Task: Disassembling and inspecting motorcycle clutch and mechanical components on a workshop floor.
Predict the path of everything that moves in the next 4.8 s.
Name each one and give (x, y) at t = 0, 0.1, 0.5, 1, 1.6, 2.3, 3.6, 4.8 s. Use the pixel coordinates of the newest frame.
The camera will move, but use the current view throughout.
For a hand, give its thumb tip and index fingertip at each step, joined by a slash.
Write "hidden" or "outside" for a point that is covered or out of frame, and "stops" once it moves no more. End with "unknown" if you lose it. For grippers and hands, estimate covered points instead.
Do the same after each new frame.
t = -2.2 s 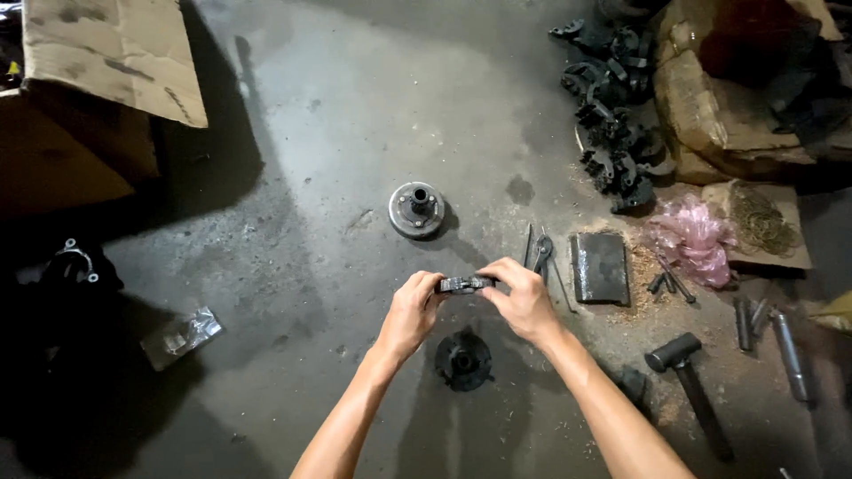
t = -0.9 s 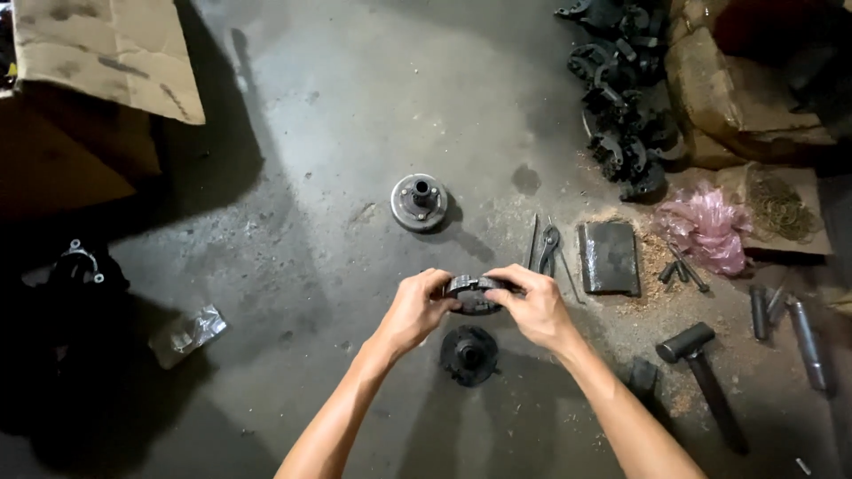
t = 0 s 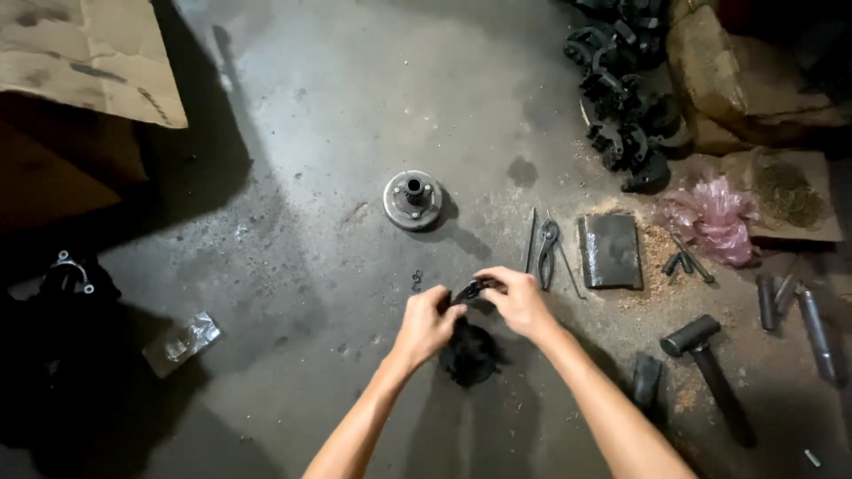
curved dark clutch shoe: (459, 297) (461, 295) (455, 291) (461, 287) (462, 282) (465, 287) (413, 295) (400, 309)
curved dark clutch shoe: (478, 285) (477, 284) (477, 285) (486, 289) (511, 295) (478, 288) (471, 299) (483, 282)
curved dark clutch shoe: (479, 306) (481, 310) (478, 317) (480, 326) (485, 312) (475, 316) (474, 336) (491, 307)
left hand: (467, 312)/(446, 315) (473, 312)/(453, 317) (467, 300)/(453, 305) (469, 296)/(452, 308) (459, 279)/(457, 292) (449, 292)/(450, 288) (410, 282)/(410, 285) (396, 311)/(395, 298)
right hand: (483, 296)/(475, 277) (483, 295)/(473, 274) (482, 296)/(478, 276) (483, 293)/(481, 275) (517, 293)/(515, 309) (478, 291)/(478, 277) (474, 295)/(469, 273) (418, 311)/(410, 307)

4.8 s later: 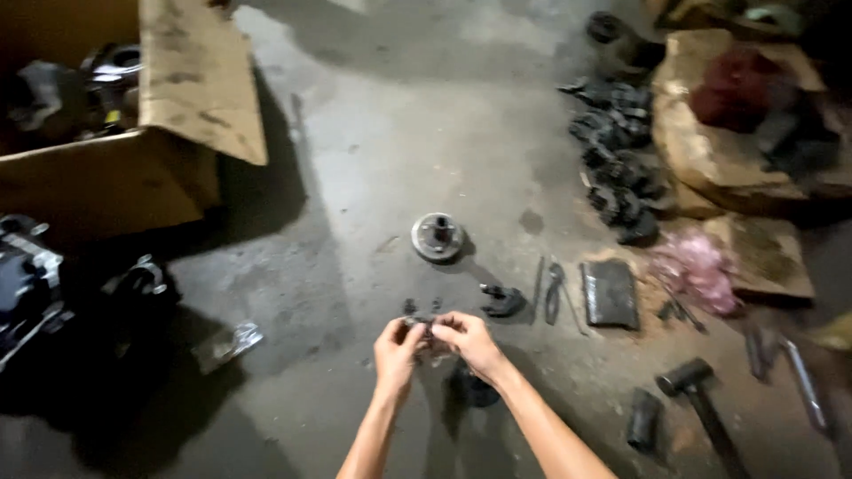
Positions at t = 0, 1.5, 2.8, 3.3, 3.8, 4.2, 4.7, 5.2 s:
curved dark clutch shoe: (423, 329) (411, 339) (434, 374) (393, 358) (391, 338) stops
thin metal rod: (572, 309) hidden hidden hidden (529, 337) (538, 310) (538, 367) hidden
left hand: (420, 329)/(420, 319) (409, 345)/(409, 321) (437, 403)/(438, 382) (403, 380)/(397, 360) (418, 363)/(415, 353) (435, 348)/(434, 343) (454, 334)/(451, 315) (453, 308)/(458, 302)
right hand: (440, 331)/(432, 327) (463, 328)/(452, 323) (433, 404)/(456, 388) (431, 399)/(445, 385) (485, 316)/(481, 314) (539, 298)/(538, 293) (508, 305)/(517, 312) (499, 308)/(509, 295)

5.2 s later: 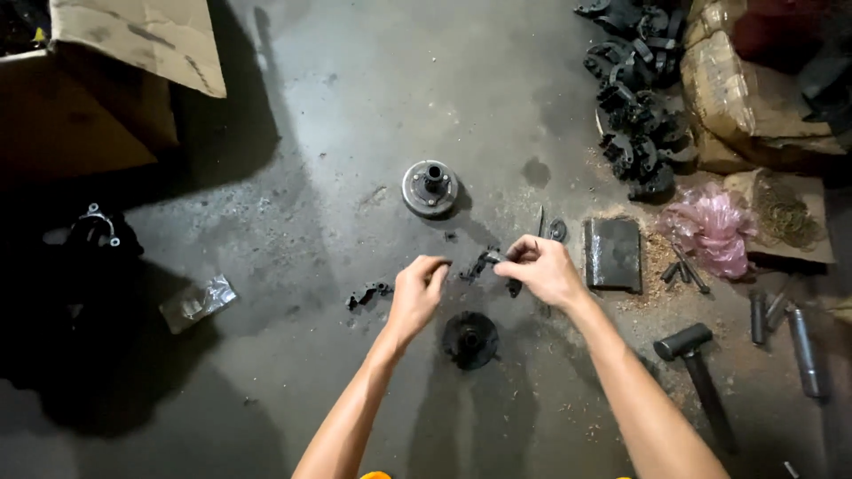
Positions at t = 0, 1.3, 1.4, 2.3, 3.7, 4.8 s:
curved dark clutch shoe: (483, 262) (511, 287) (496, 287) (441, 287) (403, 299) (419, 338)
curved dark clutch shoe: (511, 282) (426, 317) stops
left hand: (444, 270)/(449, 263) (418, 326)/(415, 319) (426, 317)/(421, 298) (444, 289)/(440, 298) (413, 297)/(407, 283) (426, 350)/(423, 325)
right hand: (495, 273)/(507, 258) (498, 283)/(507, 277) (506, 278)/(515, 282) (461, 292)/(463, 290) (458, 292)/(449, 278) (418, 357)/(450, 353)

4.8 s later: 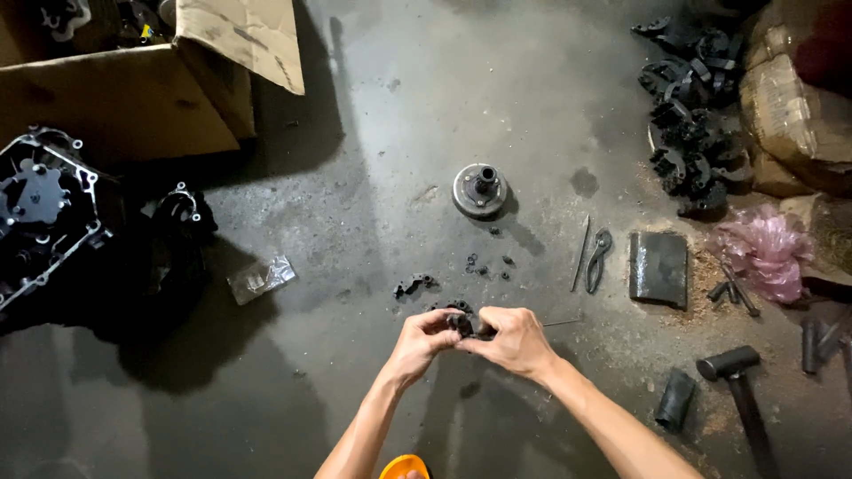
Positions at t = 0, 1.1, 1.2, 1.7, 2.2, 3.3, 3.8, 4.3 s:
curved dark clutch shoe: (459, 322) (419, 277) (420, 275) (420, 275) (420, 275) hidden hidden hidden
curved dark clutch shoe: (455, 307) (455, 307) (448, 296) (439, 280) (462, 310) (407, 282) (428, 284) (443, 325)
thin metal rod: (549, 325) (601, 297) (520, 283) (523, 298) (554, 316) (563, 294) hidden hidden
left hand: (462, 337)/(459, 314) (437, 308)/(436, 302) (443, 308)/(438, 304) (445, 288)/(445, 273) (466, 323)/(462, 302) (407, 287)/(399, 271) (415, 280)/(412, 278) (428, 321)/(428, 320)
right hand: (457, 340)/(488, 340) (540, 281)/(541, 282) (523, 290)/(520, 285) (477, 292)/(471, 288) (459, 332)/(494, 319) (544, 299)/(551, 293) (545, 297)/(550, 288) (511, 293)/(508, 277)

